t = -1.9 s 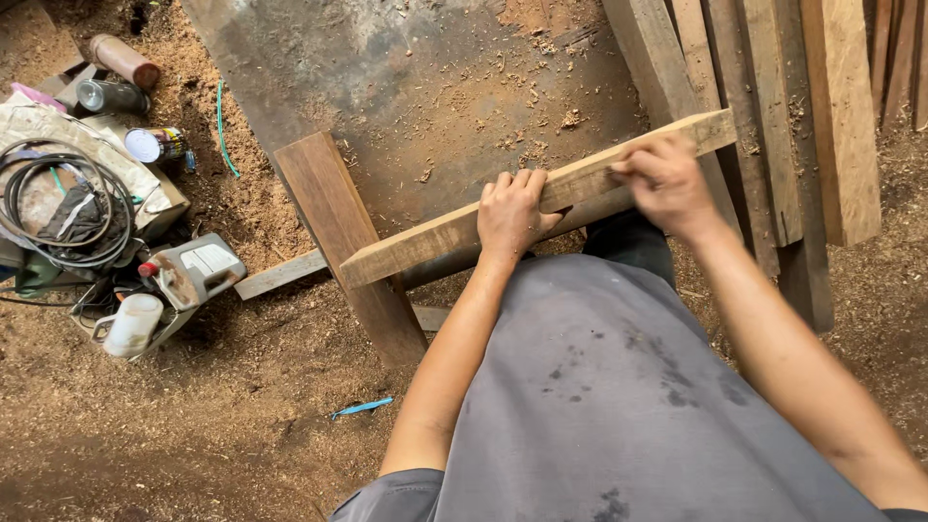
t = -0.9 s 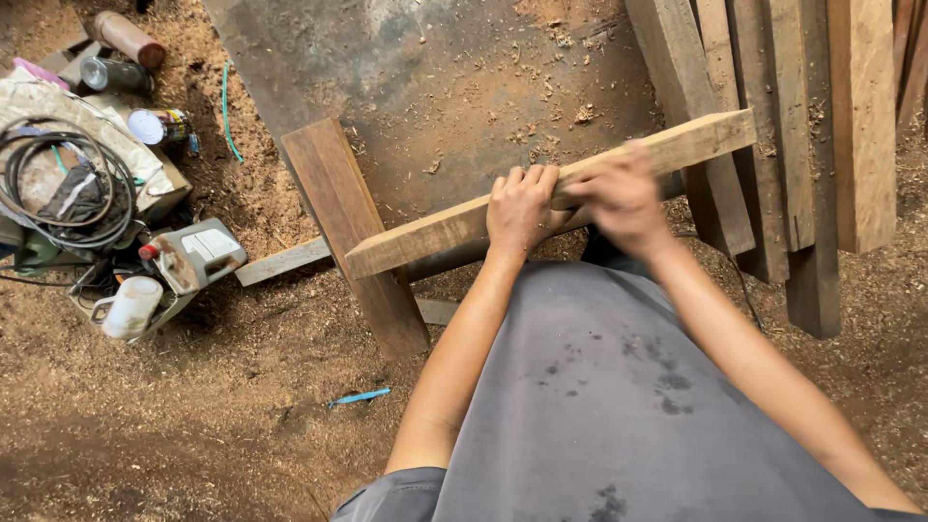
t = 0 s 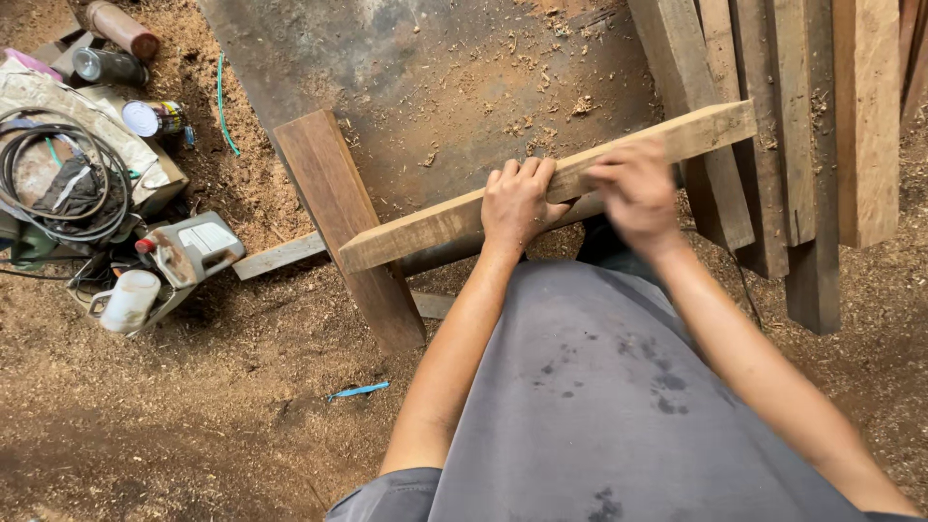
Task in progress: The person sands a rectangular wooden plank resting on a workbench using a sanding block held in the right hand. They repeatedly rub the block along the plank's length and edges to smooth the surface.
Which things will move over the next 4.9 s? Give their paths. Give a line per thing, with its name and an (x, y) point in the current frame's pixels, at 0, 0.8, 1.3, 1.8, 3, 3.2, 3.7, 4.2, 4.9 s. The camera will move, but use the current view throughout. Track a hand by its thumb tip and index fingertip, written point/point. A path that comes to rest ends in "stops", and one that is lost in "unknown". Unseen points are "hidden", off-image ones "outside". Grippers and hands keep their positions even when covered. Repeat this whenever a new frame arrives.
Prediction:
small dark sanding block: (605, 174) (640, 161) (632, 175) (585, 190) (641, 180) (631, 184) (645, 147) (644, 160) (650, 139)
right hand: (599, 183)/(591, 173) (633, 165)/(630, 162) (623, 166)/(619, 166) (588, 189)/(576, 187) (638, 191)/(633, 184) (631, 191)/(629, 183) (666, 152)/(651, 124) (643, 177)/(627, 162) (642, 171)/(622, 158)

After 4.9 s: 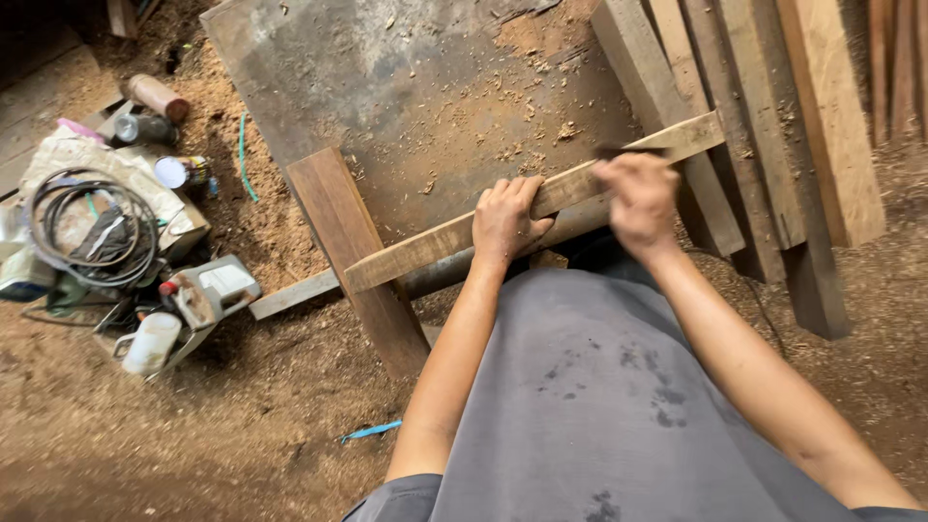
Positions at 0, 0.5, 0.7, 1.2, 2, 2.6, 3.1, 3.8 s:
small dark sanding block: (621, 154) (640, 152) (664, 136) (668, 134) (676, 121) (681, 111) (680, 133) hidden
left hand: (547, 222)/(539, 179) (581, 209)/(568, 161) (602, 203)/(606, 137) (620, 188)/(651, 153) (626, 190)/(633, 132) (624, 188)/(629, 134) (631, 181)/(627, 135) (646, 181)/(639, 139)
right hand: (617, 184)/(596, 173) (647, 176)/(635, 168) (670, 143)/(673, 139) (669, 139)/(675, 143) (661, 135)/(675, 136) (676, 121)/(683, 130) (685, 122)/(692, 128) (695, 105)/(705, 114)

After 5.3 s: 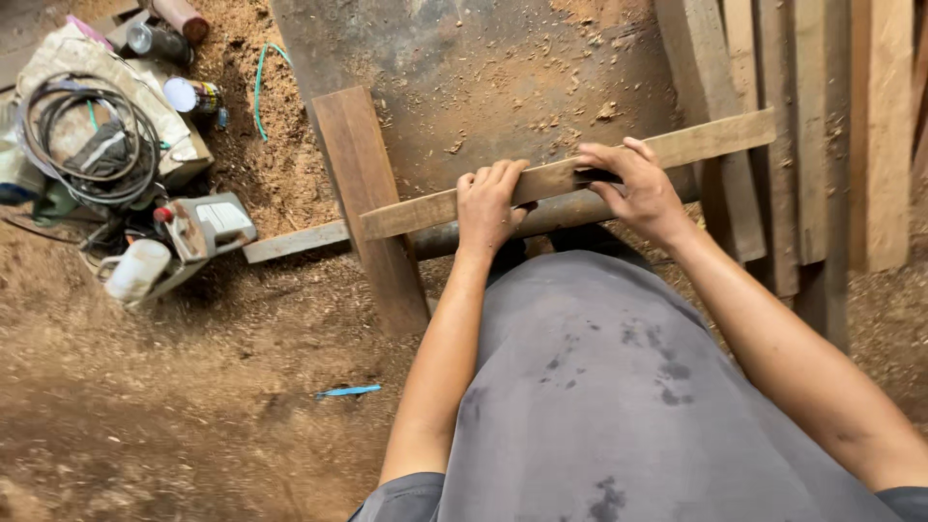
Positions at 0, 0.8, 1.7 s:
small dark sanding block: (594, 174) (610, 170) (612, 164)
left hand: (524, 211)/(522, 164) (511, 218)/(498, 186) (513, 218)/(502, 192)
right hand: (594, 190)/(587, 158) (612, 174)/(603, 166) (611, 165)/(606, 159)

